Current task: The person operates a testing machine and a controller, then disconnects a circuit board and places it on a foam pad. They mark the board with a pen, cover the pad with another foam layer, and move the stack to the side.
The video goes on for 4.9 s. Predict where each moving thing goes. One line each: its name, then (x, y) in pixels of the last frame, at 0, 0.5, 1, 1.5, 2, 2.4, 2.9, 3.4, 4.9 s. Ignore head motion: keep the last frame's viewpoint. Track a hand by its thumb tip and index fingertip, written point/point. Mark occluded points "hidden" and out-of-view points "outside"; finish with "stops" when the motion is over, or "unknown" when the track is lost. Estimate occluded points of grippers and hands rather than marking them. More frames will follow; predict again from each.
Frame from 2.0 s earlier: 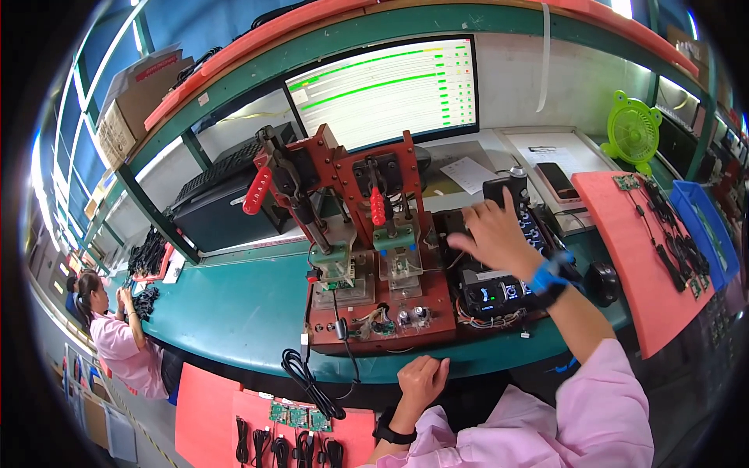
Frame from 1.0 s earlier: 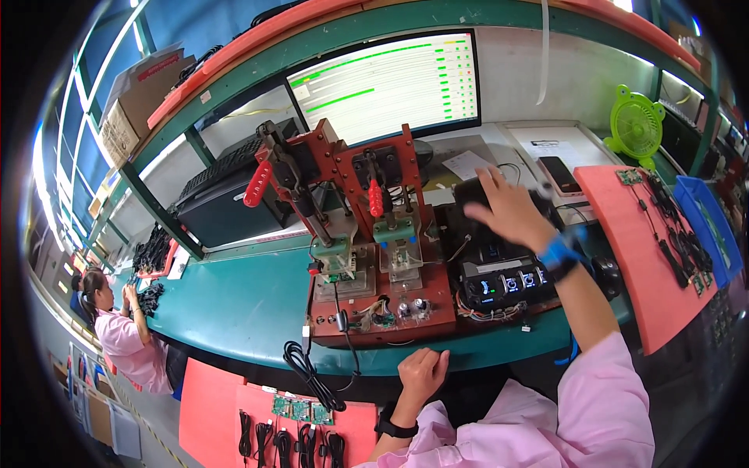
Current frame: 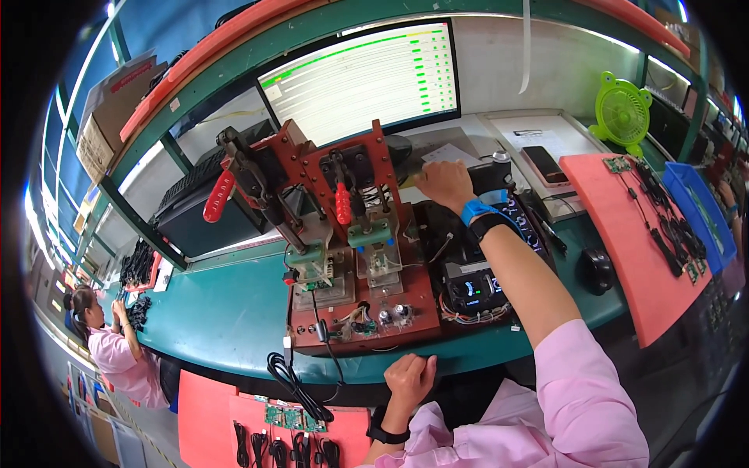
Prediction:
right hand: (417, 181)/(431, 180) (417, 177)/(431, 179) (419, 173)/(431, 177) (415, 179)/(427, 181) (553, 189)/(561, 184) (596, 272)/(602, 251) stops

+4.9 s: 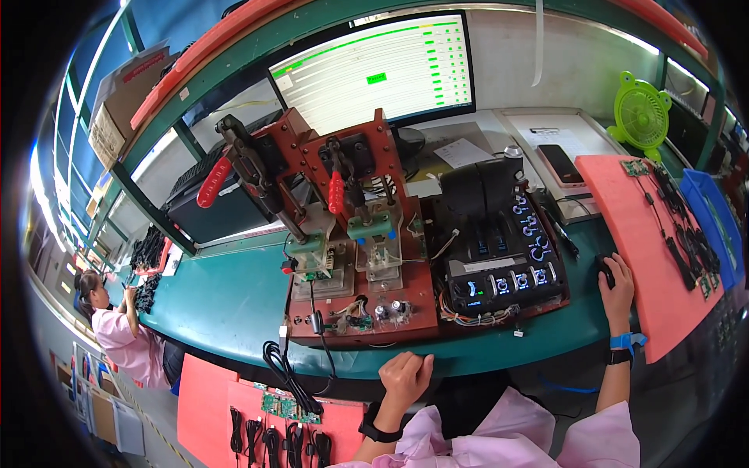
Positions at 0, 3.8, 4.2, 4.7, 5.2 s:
left hand: (429, 354)/(417, 369) (428, 357)/(416, 372) (422, 360)/(411, 372) (334, 367)/(333, 377) (360, 382)/(358, 381)
right hand: (605, 275)/(609, 259) (607, 274)/(612, 259) (605, 271)/(610, 257) (621, 324)/(607, 321) unknown

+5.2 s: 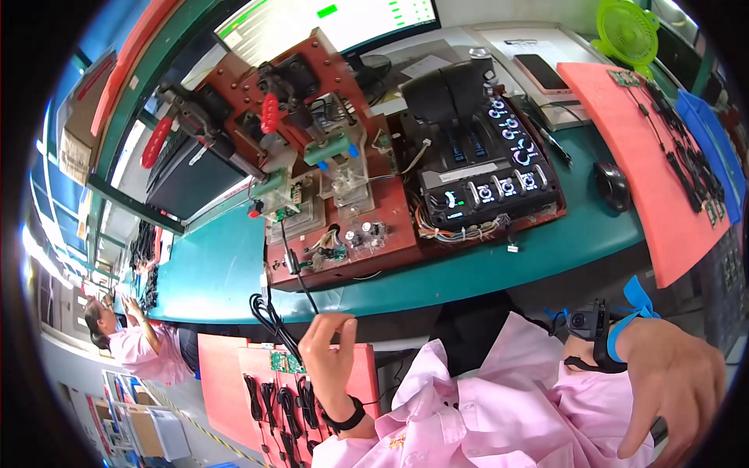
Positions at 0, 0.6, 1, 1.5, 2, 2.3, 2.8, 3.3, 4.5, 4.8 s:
green circuit board with black USB cable: (282, 212) (282, 212) (275, 214) (283, 201) (277, 193) (280, 202) (266, 208) (239, 257) (266, 376) (276, 401)
toggle clamp lever with red handle: (156, 142) (156, 142) (156, 142) (155, 63) (173, 60) stops
left hand: (347, 322)/(345, 321) (293, 318)/(283, 325) (173, 178)/(148, 146) (159, 37)/(163, 35) (259, 235)/(252, 208) (283, 227)/(281, 195) (292, 219)/(282, 198) (261, 269)/(247, 253) (376, 448)/(348, 432) (338, 461)/(321, 449)

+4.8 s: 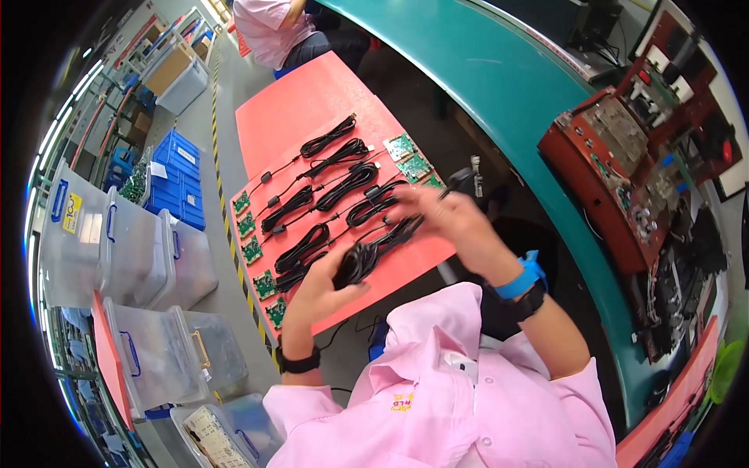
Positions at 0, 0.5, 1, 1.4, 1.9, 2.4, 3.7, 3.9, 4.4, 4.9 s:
green circuit board with black USB cable: (463, 183) (443, 203) (454, 203) (450, 220) (448, 217) (448, 215) (455, 214) stops
green circuit board with black USB cable: (714, 373) (714, 373) (714, 373) (714, 373) (714, 373) (714, 373) (714, 373) (713, 378) hidden (565, 183)
left hand: (361, 282)/(358, 251) (339, 297)/(334, 279) (342, 302)/(339, 280) (336, 315)/(334, 295) (328, 302)/(331, 280) (341, 296)/(340, 279) (611, 303)/(618, 306) (607, 304)/(613, 310) (631, 321)/(647, 322) (567, 243)/(560, 118)
right hand: (425, 197)/(399, 197) (443, 222)/(454, 197) (453, 224)/(465, 195) (448, 239)/(459, 214) (446, 235)/(459, 212) (447, 237)/(459, 212) (679, 410)/(677, 413) (684, 396)/(684, 402) unknown

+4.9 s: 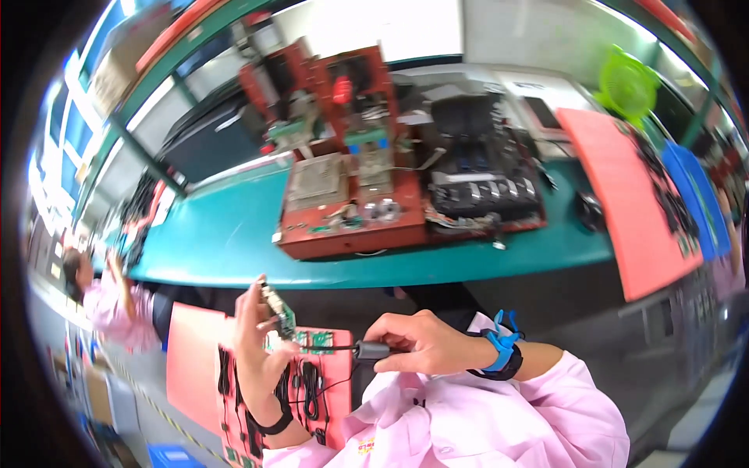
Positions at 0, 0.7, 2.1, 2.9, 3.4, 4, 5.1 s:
green circuit board with black USB cable: (277, 309) (303, 178) (312, 181) (309, 179) (313, 181) (315, 181) (306, 189)
left hand: (299, 341)/(246, 278) (296, 205)/(305, 169) (235, 31)/(243, 35) (325, 343)/(333, 332) (282, 338)/(296, 317) (319, 311)/(311, 302) (271, 287)/(274, 279)
right hand: (380, 371)/(367, 345) (359, 300)/(342, 286) (381, 339)/(374, 328) (368, 323)/(359, 329) (361, 343)/(350, 324) (346, 330)/(347, 319) (352, 292)/(330, 279)

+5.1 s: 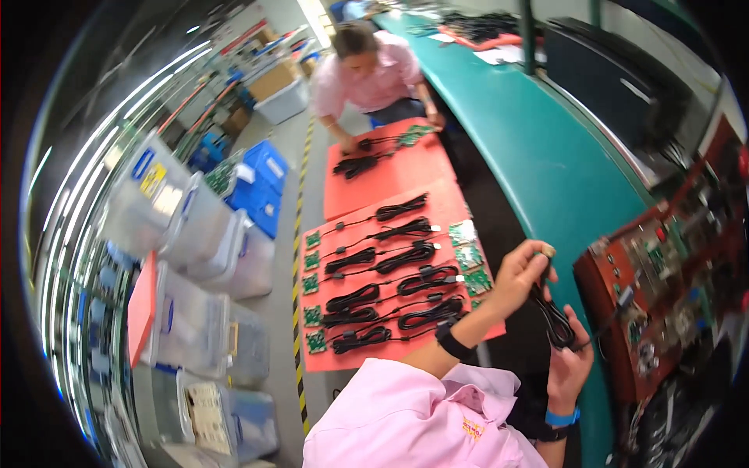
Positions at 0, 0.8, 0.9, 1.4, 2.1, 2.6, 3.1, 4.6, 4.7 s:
left hand: (548, 256)/(554, 252) (572, 253)/(575, 241) (574, 244)/(577, 235) (568, 269)/(568, 251) (574, 271)/(576, 255) (593, 271)/(588, 257) (609, 264)/(613, 260) (605, 232)/(610, 229) (605, 235)/(611, 233)
right hand: (567, 348)/(574, 317) (590, 333)/(581, 306) (590, 337)/(582, 307) (555, 339)/(558, 302) (589, 371)/(591, 363) (591, 379)/(592, 370) (589, 453)/(603, 440) (605, 249)/(612, 246) (605, 252)/(612, 249)

